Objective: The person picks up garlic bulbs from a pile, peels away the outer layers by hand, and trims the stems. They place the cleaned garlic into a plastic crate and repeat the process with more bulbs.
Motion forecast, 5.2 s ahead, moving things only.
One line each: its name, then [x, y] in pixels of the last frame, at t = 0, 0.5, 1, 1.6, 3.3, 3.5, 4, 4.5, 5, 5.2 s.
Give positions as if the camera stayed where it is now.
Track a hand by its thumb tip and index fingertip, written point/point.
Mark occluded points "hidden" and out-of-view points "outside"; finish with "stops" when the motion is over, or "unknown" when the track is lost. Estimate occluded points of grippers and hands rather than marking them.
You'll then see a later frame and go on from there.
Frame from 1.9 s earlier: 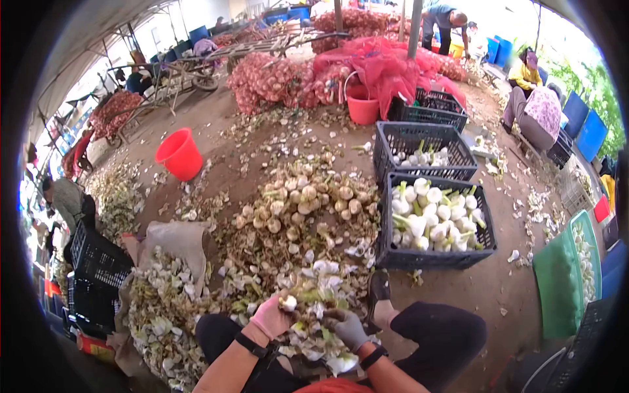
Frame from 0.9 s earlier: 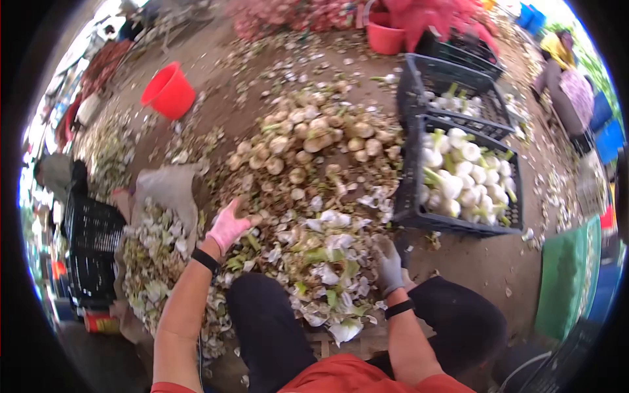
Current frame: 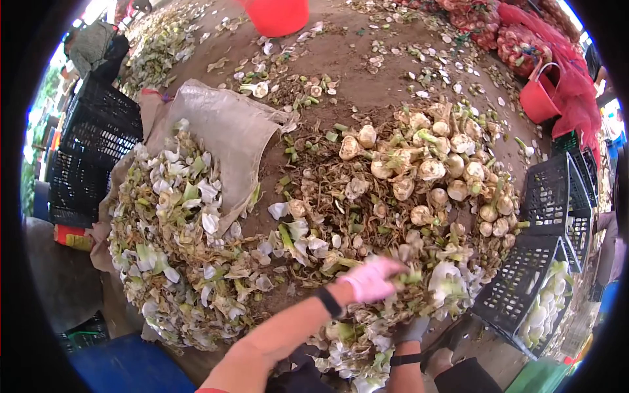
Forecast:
large bunch of garlic peels: [378, 319] [365, 304] [360, 314] [367, 314] [209, 255] [184, 248] [184, 248] hidden hidden hidden
small bunch of garlic peels: hidden hidden hidden hidden [404, 271] [404, 271] [406, 267] [215, 212] [223, 179] hidden
brown garlic bulb: hidden hidden [332, 280] [436, 228] hidden hidden hidden hidden hidden hidden
left hand: [402, 287]/[406, 273] [349, 208]/[344, 188] [315, 270]/[313, 259] [414, 246]/[396, 206] [207, 270]/[201, 256] [131, 241]/[116, 224] [345, 231]/[320, 216] [172, 222]/[176, 205] [411, 130]/[396, 109] [447, 118]/[433, 94]
right hand: [429, 302]/[416, 291] [411, 306]/[411, 299] [413, 303]/[409, 303] [404, 305]/[402, 305] [226, 283]/[218, 265] [267, 266]/[274, 237] [459, 240]/[472, 239] [251, 244]/[260, 204] [498, 162]/[499, 154] [486, 137]/[494, 127]

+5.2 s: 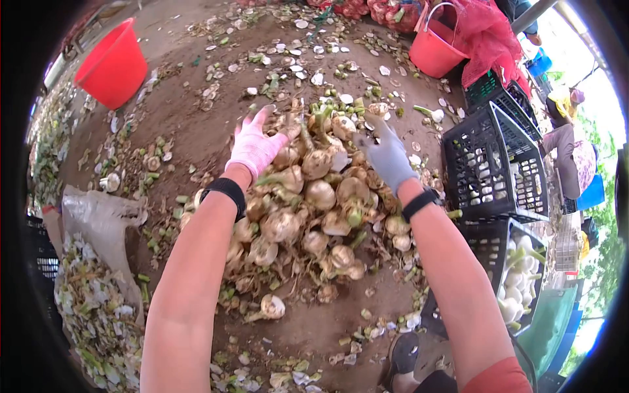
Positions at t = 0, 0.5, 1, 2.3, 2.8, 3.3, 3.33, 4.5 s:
dark plastic crate full of peeled garlic: [494, 273] [494, 273] [494, 273] [494, 273] [499, 284] [477, 302] [476, 302] [492, 319]
heap of unpeeled garlic bulbs: [310, 192] [306, 220] [307, 255] [314, 264] [307, 246] stops
left hand: [288, 138]/[266, 111] [319, 163]/[303, 145] [309, 217]/[306, 199] [313, 242]/[297, 203] [488, 331]/[478, 297] [481, 366]/[474, 349] [483, 359]/[474, 348] outside/[469, 375]
right hand: [358, 135]/[369, 116] [333, 152]/[333, 138] [367, 115]/[373, 100] [416, 255]/[417, 244] [523, 319]/[524, 318] [519, 327]/[532, 320] [519, 327]/[532, 321] [545, 338]/[556, 324]

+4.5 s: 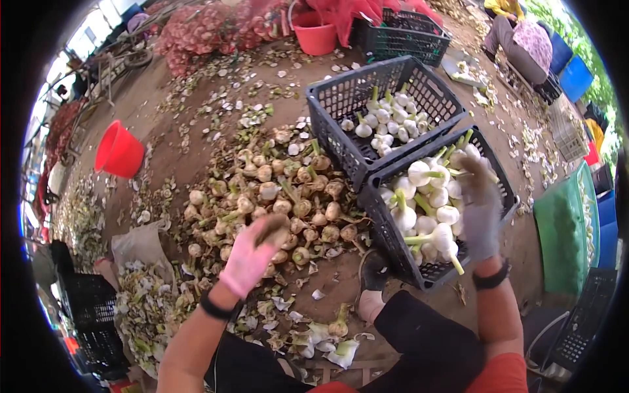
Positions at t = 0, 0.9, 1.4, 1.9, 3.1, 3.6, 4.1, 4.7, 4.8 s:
large garlic bulb with long stem: hidden hidden [204, 338] [191, 280] [211, 279] [260, 335] [254, 350] [271, 347] [273, 354]
garlic bulb with short green stem: [338, 327] [338, 327] [338, 327] [335, 308] hidden hidden hidden hidden hidden
left hand: [291, 234]/[291, 217] [250, 292]/[243, 269] [207, 353]/[200, 313] [182, 279]/[195, 274] [225, 294]/[207, 262] [278, 343]/[245, 320] [219, 338]/[259, 342] [284, 364]/[272, 331] [283, 371]/[269, 336]
right hand: [458, 195]/[458, 173] [263, 284]/[247, 265] [334, 388]/[324, 382] [319, 312]/[327, 307] [257, 305]/[259, 296] [265, 324]/[260, 308] [284, 344]/[272, 335] [301, 312]/[300, 302] [318, 306]/[319, 298]

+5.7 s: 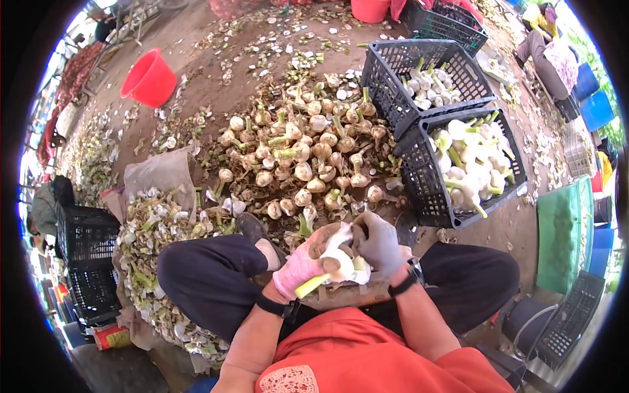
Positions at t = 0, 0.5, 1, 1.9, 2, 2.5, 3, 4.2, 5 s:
large garlic bulb with long stem: [336, 263] [335, 242] hidden hidden hidden hidden hidden hidden hidden
garlic bulb with green stem: [374, 194] [374, 194] [374, 194] [328, 229] [328, 227] [330, 230] [322, 227] [336, 234] [339, 250]
left hand: [337, 264]/[340, 227] [351, 260]/[322, 206] [327, 234]/[315, 209] [325, 230]/[321, 218] [329, 238]/[319, 217] [328, 250]/[316, 219] [294, 221]/[321, 216] [324, 234]/[332, 225] [347, 263]/[336, 236]
right hand: [358, 230]/[359, 229] [351, 235]/[337, 217] [392, 186]/[389, 178] [331, 229]/[328, 213] [339, 227]/[336, 208] [331, 223]/[326, 213] [346, 228]/[339, 218] [352, 234]/[346, 224] [340, 240]/[340, 234]

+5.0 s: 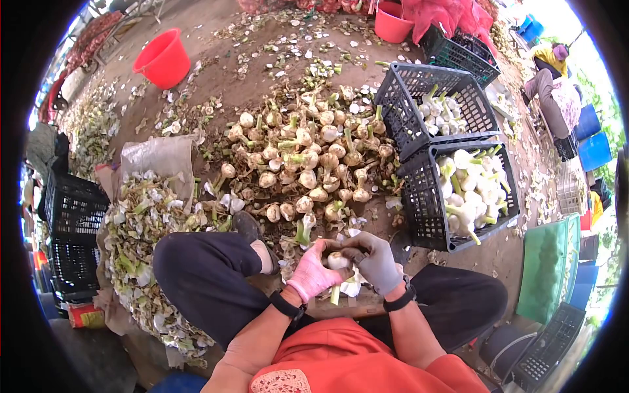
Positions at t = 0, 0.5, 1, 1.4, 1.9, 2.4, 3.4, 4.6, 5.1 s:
garlic bulb with green stem: [338, 260] [351, 244] hidden hidden hidden hidden hidden hidden hidden
garlic bulb with green stem: [361, 195] [361, 195] [367, 184] [329, 234] [329, 239] [331, 238] [326, 231] [344, 256] [334, 252]
left hand: [350, 275]/[341, 246] [350, 262]/[338, 225] [337, 249]/[331, 230] [332, 245]/[319, 217] [336, 254]/[323, 227] [339, 251]/[327, 229] [336, 243]/[320, 220] [347, 266]/[342, 235] [351, 263]/[335, 231]
right hand: [345, 251]/[345, 246] [370, 233]/[355, 224] [364, 188]/[371, 178] [339, 224]/[338, 219] [340, 226]/[339, 214] [342, 227]/[338, 214] [349, 241]/[349, 225] [355, 248]/[351, 236] [354, 242]/[348, 229]

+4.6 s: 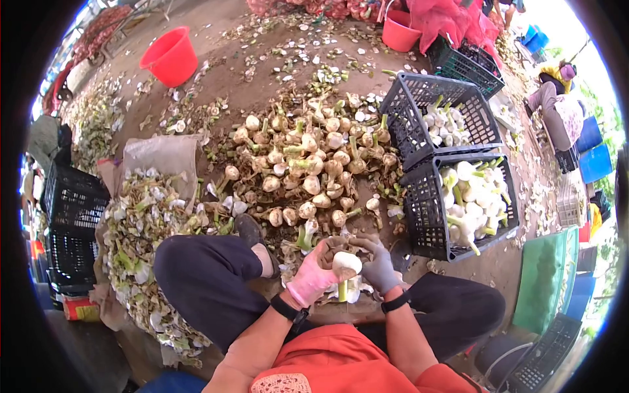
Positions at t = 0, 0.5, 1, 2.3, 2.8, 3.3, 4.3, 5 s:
garlic bulb with dry stem: hidden hidden [397, 206] [335, 249] [345, 247] [336, 240] [345, 254] [352, 267]
left hand: [351, 273]/[346, 243] [353, 270]/[338, 238] [345, 253]/[336, 231] [331, 264]/[331, 233] [335, 269]/[341, 229] [325, 245]/[337, 229] [343, 259]/[348, 240] [341, 260]/[354, 259]
right hand: [357, 256]/[353, 243] [356, 249]/[352, 237] [404, 199]/[407, 190] [345, 236]/[337, 226] [353, 231]/[348, 219] [352, 239]/[348, 231] [367, 256]/[362, 233] [364, 240]/[363, 235]

